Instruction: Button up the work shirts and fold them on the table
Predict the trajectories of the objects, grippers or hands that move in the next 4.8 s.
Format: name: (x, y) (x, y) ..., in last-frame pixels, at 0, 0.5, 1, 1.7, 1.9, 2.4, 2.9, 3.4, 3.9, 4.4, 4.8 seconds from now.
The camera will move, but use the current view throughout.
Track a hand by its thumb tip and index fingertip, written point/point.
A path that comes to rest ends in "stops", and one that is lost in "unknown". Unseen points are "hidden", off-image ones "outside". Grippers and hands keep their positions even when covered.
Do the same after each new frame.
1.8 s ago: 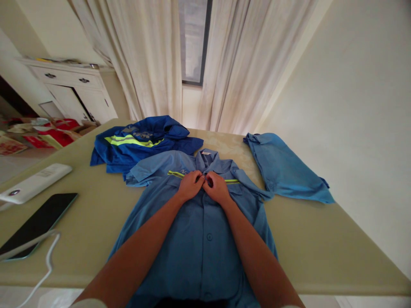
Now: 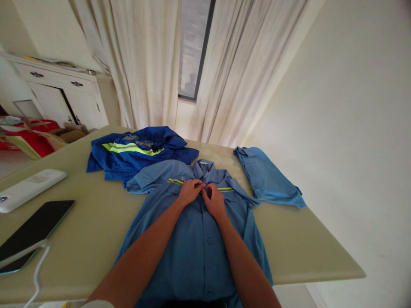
left hand: (204, 184)/(204, 187) (204, 184)/(203, 187) (206, 186)/(204, 186) (205, 185)/(204, 186) (204, 185)/(203, 186) (202, 185)/(203, 188) (203, 187)/(203, 188) (203, 187)/(203, 189) (205, 184)/(201, 189) (205, 194)/(209, 189) (214, 201)/(209, 209)
right hand: (204, 189)/(205, 190) (204, 191)/(205, 193) (205, 190)/(207, 194) (206, 189)/(206, 193) (206, 190)/(206, 190) (205, 191)/(205, 193) (206, 192)/(204, 193) (205, 192)/(204, 193) (210, 188)/(209, 192) (204, 214)/(206, 207) (214, 209)/(210, 209)

